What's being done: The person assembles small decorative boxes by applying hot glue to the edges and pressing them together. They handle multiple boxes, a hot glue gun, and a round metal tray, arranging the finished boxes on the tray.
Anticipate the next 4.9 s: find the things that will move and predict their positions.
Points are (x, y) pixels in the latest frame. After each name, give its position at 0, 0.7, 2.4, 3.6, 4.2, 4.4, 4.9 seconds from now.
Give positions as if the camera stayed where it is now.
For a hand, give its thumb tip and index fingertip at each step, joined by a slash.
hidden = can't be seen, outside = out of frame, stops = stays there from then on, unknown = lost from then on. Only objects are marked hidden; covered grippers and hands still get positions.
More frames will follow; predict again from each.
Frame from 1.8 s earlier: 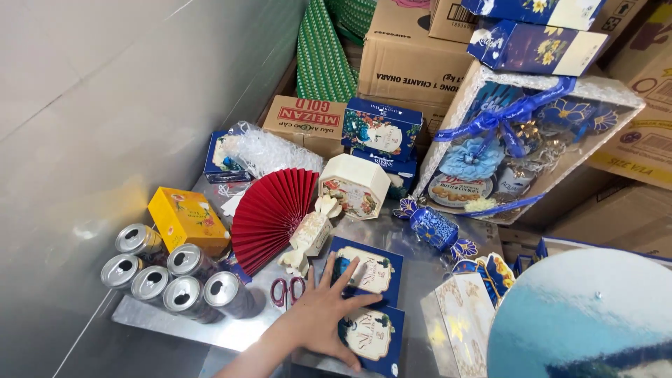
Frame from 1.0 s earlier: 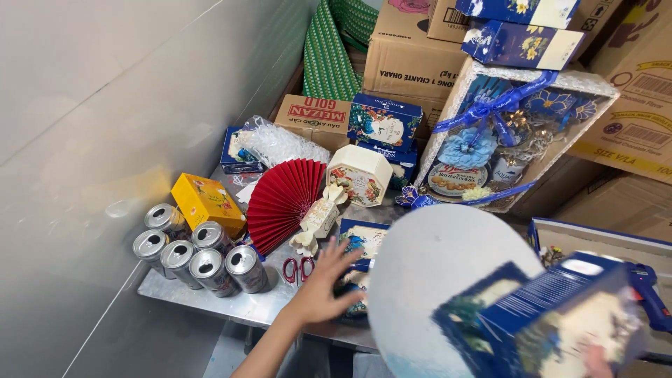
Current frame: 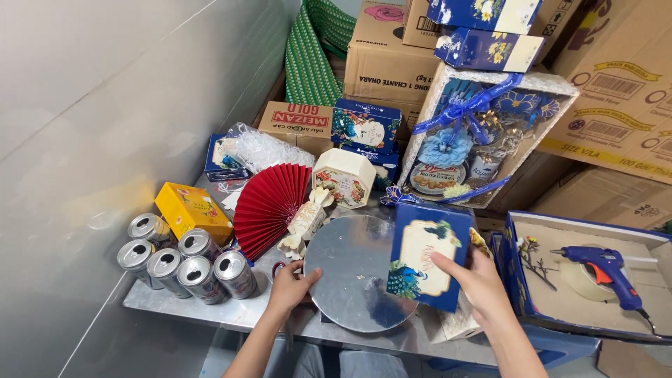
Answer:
blue peacock raisins box: (428, 255) (366, 219) (380, 221) (459, 295) (491, 314) (490, 317) (498, 331)
blue hot glue gun: (603, 268) (603, 268) (603, 268) (644, 281) (610, 324) (607, 326) (617, 317)
left hand: (320, 271)/(314, 267) (214, 362)/(209, 340) (373, 201)/(378, 173) (435, 304)/(446, 309) (468, 329)/(479, 333) (467, 331)/(478, 334) (475, 344)/(488, 350)
right hand: (440, 249)/(448, 240) (362, 227)/(362, 194) unknown

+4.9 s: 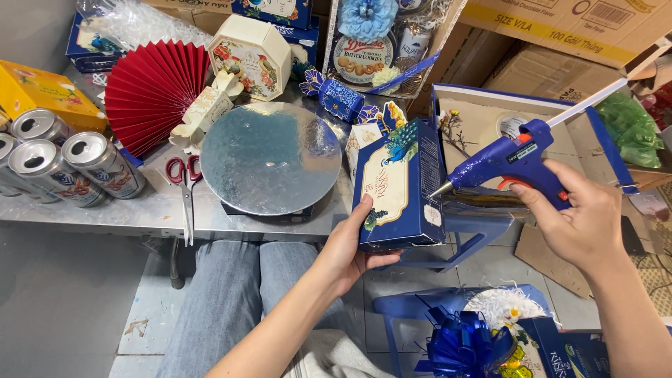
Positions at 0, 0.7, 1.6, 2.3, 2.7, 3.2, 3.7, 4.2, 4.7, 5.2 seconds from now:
blue peacock raisins box: (399, 186) (407, 214) (388, 194) (398, 204) (402, 213) (402, 214) (399, 214) (403, 222) (324, 165) (243, 146)
blue hot glue gun: (514, 160) (538, 143) (500, 188) (521, 162) (533, 147) (523, 169) (520, 167) (542, 145) (565, 134) (506, 133)
left hand: (372, 197)/(392, 210) (379, 219)/(396, 230) (361, 206)/(379, 217) (369, 213)/(390, 225) (374, 218)/(393, 230) (372, 219)/(390, 234) (371, 220)/(389, 236) (375, 224)/(394, 240) (296, 187)/(330, 185) (204, 161)/(231, 162)
right hand: (518, 191)/(538, 166) (540, 170)/(567, 153) (512, 216)/(527, 193) (528, 190)/(548, 175) (538, 174)/(564, 158) (507, 204)/(557, 171) (529, 191)/(554, 173) (542, 172)/(573, 161) (554, 157)/(582, 141) (499, 135)/(518, 139)

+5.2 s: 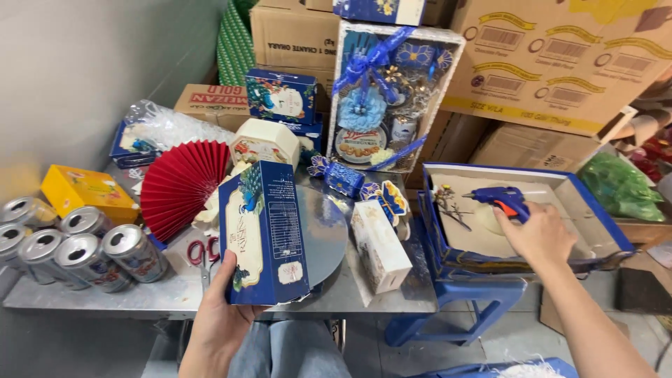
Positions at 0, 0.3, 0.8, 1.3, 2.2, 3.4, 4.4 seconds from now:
round silver tray: (289, 242) (289, 242) (289, 242) (289, 242) (289, 242) (282, 239) (253, 354)
blue peacock raisins box: (262, 233) (245, 191) (285, 163) (288, 173) (291, 179) (290, 177) (266, 313)
left hand: (229, 251)/(251, 247) (217, 206)/(213, 187) (276, 166)/(276, 136) (278, 175)/(281, 146) (280, 182)/(283, 155) (224, 235)/(233, 248) (161, 365)/(176, 374)
right hand: (495, 208)/(514, 209) (445, 204)/(452, 196) (275, 301)/(282, 270) (285, 297)/(281, 274) (282, 296)/(279, 275) (280, 309)/(281, 271) (353, 315)/(336, 307)

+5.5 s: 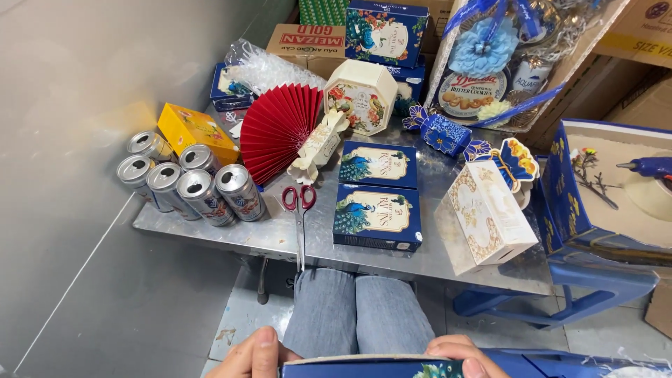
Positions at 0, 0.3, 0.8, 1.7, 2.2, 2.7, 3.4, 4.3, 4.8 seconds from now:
round silver tray: (362, 358) (364, 360) (356, 346) (358, 328) (362, 296) (359, 302) (362, 311) (375, 297) (375, 294)
blue peacock raisins box: (370, 370) (366, 374) (374, 339) (375, 285) (381, 257) (379, 266) (385, 274) (389, 221) (390, 217)
left hand: (266, 330)/(297, 371) (265, 324)/(295, 364) (232, 283)/(285, 272) (311, 321)/(291, 228) (317, 292)/(315, 213) (373, 312)/(406, 198) (335, 349)/(379, 225) (334, 258)/(320, 207) (350, 252)/(333, 200)
right hand: (466, 355)/(429, 356) (461, 360)/(424, 356) (446, 280)/(411, 287) (437, 311)/(425, 229) (435, 283)/(431, 220) (428, 290)/(437, 231) (441, 309)/(447, 242) (459, 217)/(437, 203) (436, 255)/(438, 241)

